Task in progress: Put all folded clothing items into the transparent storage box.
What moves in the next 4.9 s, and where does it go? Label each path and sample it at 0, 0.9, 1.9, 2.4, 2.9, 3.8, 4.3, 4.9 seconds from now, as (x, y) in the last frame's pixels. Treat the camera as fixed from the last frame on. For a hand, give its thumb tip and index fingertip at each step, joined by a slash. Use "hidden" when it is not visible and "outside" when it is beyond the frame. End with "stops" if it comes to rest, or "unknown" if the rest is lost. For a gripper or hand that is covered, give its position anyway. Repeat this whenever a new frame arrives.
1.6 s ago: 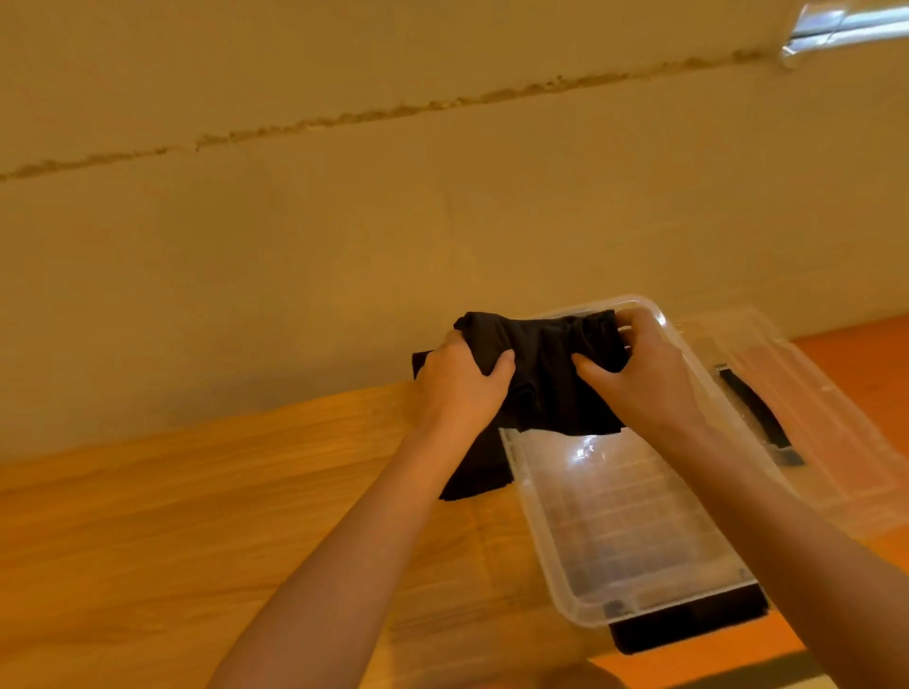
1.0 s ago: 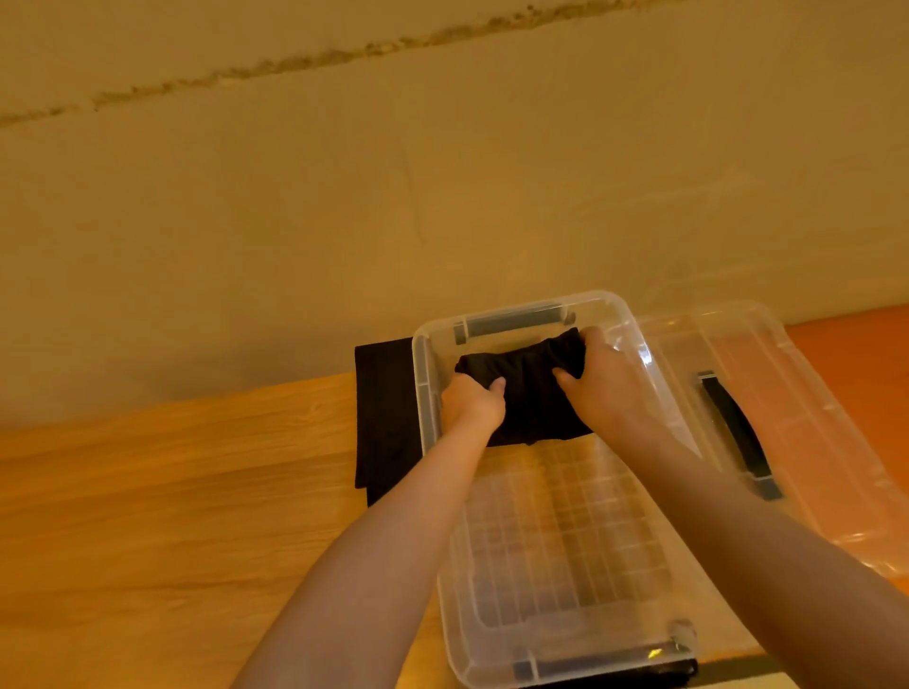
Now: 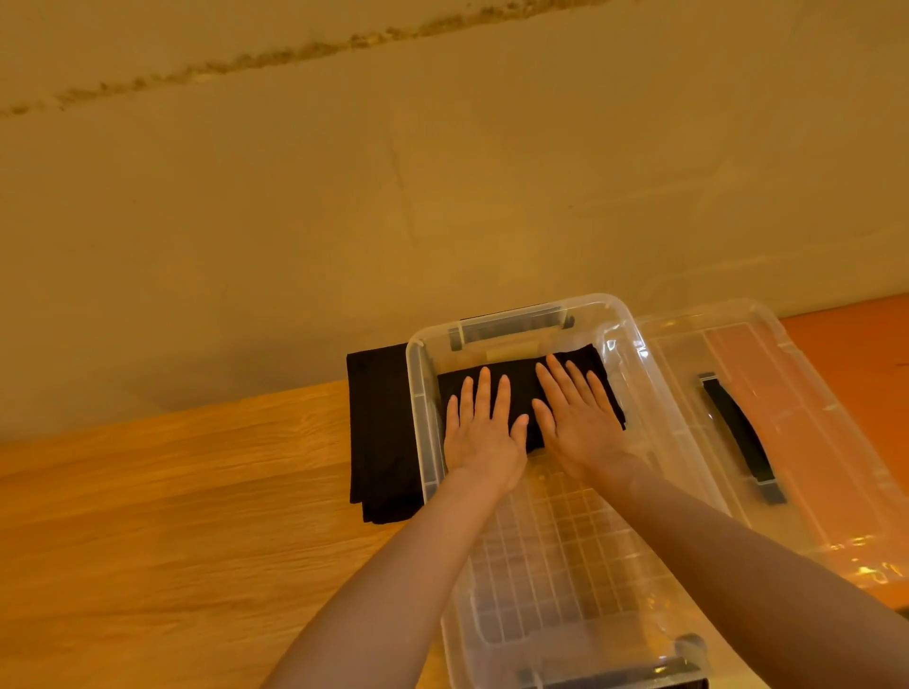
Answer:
folded black garment: (388, 432) (396, 422) (385, 455) (244, 541) (192, 576) (213, 584) (304, 487) (555, 477)
left hand: (519, 409)/(500, 369) (361, 419)/(375, 375) (354, 464)/(380, 428) (206, 582)/(219, 546) (116, 607)/(121, 580) (148, 592)/(134, 572) (231, 487)/(194, 464) (539, 466)/(506, 443)
right hand: (539, 398)/(545, 360) (343, 472)/(370, 416) (352, 535)/(371, 468) (242, 621)/(220, 553) (181, 628)/(189, 548) (200, 585)/(218, 551) (302, 482)/(343, 433) (575, 452)/(607, 426)

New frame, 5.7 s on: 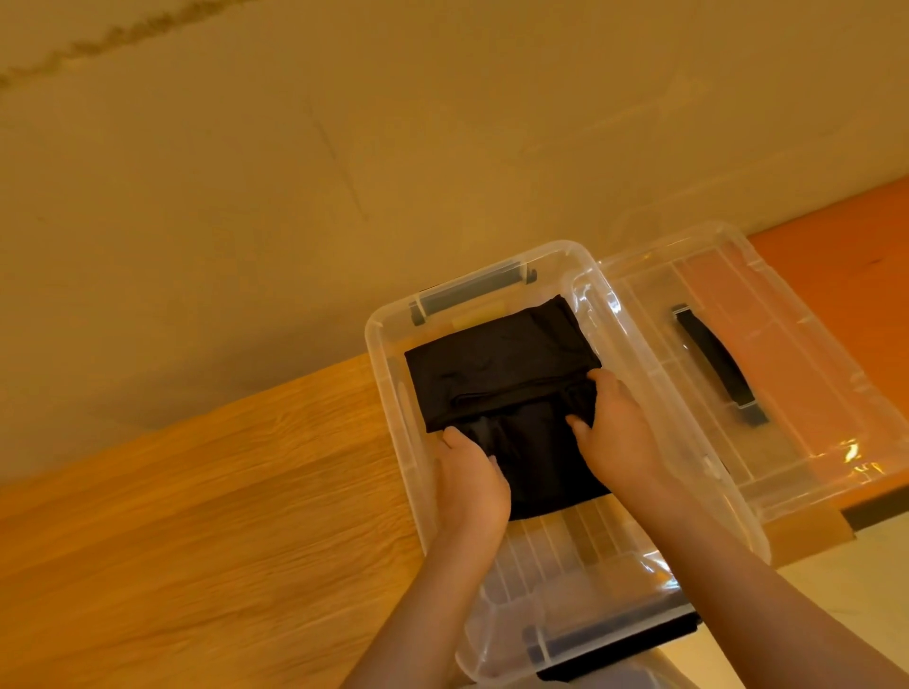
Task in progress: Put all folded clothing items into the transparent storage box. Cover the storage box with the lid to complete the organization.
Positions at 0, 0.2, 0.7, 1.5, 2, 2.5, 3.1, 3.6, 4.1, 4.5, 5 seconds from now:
transparent lid with black handle: (731, 367) (731, 367) (731, 367) (731, 367) (731, 367) (720, 370) (710, 351) (739, 355) (807, 349) (883, 317) (716, 392)
left hand: (486, 452)/(455, 430) (494, 491)/(450, 417) (533, 450)/(506, 399) (546, 431)/(540, 365) (703, 339)/(720, 288) (727, 354)/(733, 316) (732, 334)/(728, 302) (648, 267)/(660, 243) (675, 259)/(718, 215) (689, 194)/(762, 137) (552, 265)/(594, 214)
right hand: (572, 417)/(588, 373) (578, 407)/(587, 364) (529, 434)/(542, 389) (582, 448)/(598, 397) (770, 455)/(800, 421) (769, 454)/(775, 437) (817, 439)/(855, 431) (843, 444)/(895, 433) outside outside (875, 560)/outside

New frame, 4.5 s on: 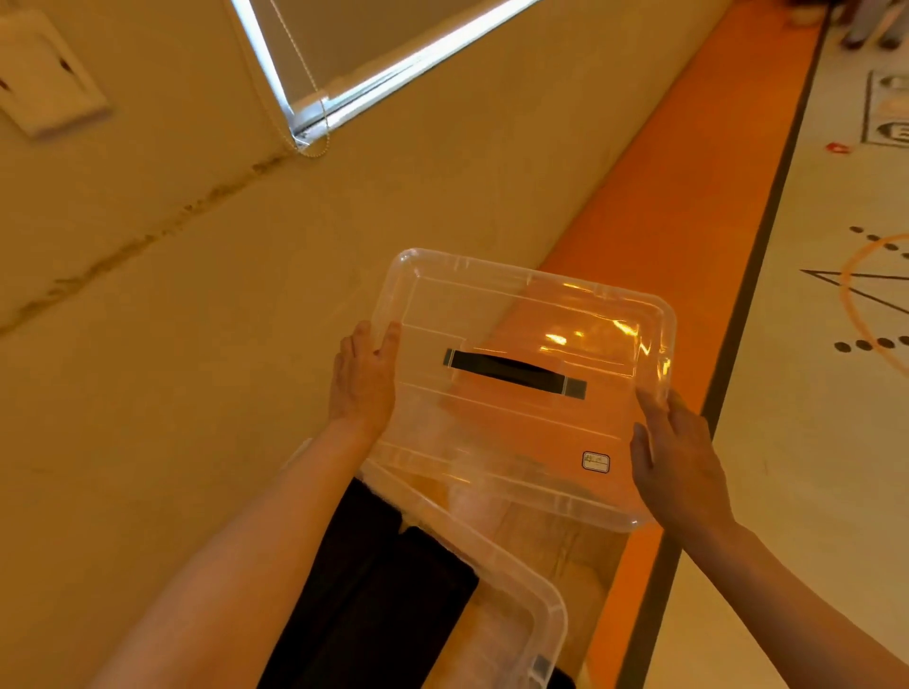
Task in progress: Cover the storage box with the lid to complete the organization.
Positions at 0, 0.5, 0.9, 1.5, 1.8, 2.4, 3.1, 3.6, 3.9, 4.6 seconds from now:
transparent lid with black handle: (514, 384) (447, 518) (387, 678) outside outside outside outside outside outside outside
transparent storage box with black latches: (384, 597) (384, 597) (384, 597) (384, 597) (384, 597) (372, 628) outside outside outside outside
left hand: (368, 368)/(386, 316) (291, 477)/(302, 421) (235, 585)/(261, 529) (268, 639)/(249, 573) (270, 608)/(261, 541) (266, 629)/(248, 566) outside outside outside outside
right hand: (629, 426)/(641, 380) (600, 553)/(602, 500) outside/(544, 635) outside outside outside/(490, 688) outside/(370, 669) outside outside outside/(354, 645)

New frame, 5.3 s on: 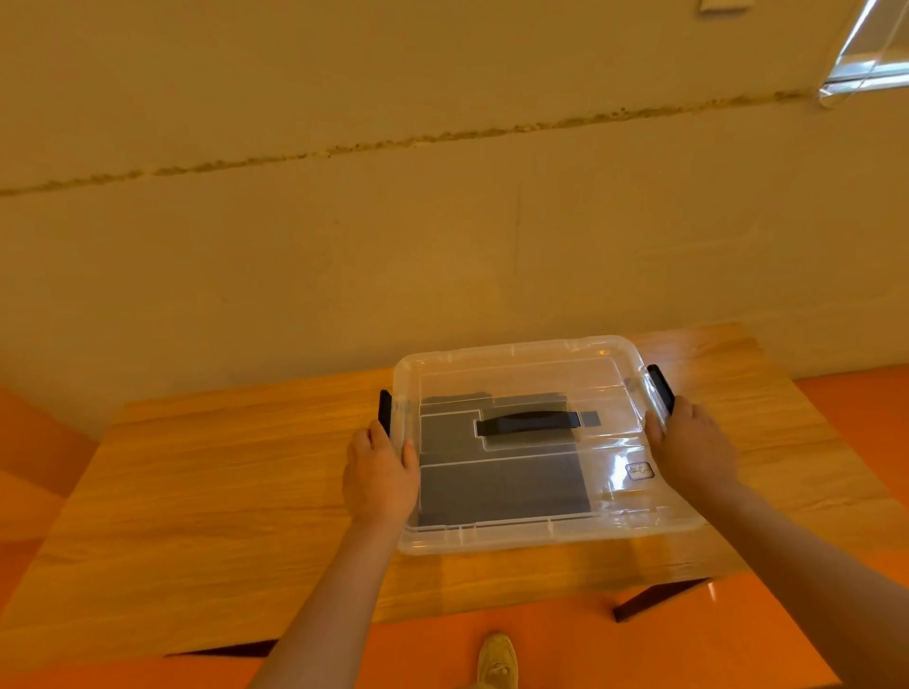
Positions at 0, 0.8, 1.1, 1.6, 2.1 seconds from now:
transparent storage box with black latches: (534, 453) (502, 464) (503, 462) (504, 461) (489, 444)
left hand: (408, 434)/(378, 417) (374, 450)/(352, 443) (381, 447)/(354, 438) (394, 453)/(365, 410) (459, 439)/(434, 399)
right hand: (652, 414)/(676, 412) (624, 422)/(633, 420) (621, 424)/(631, 418) (599, 430)/(603, 398) (539, 434)/(528, 392)

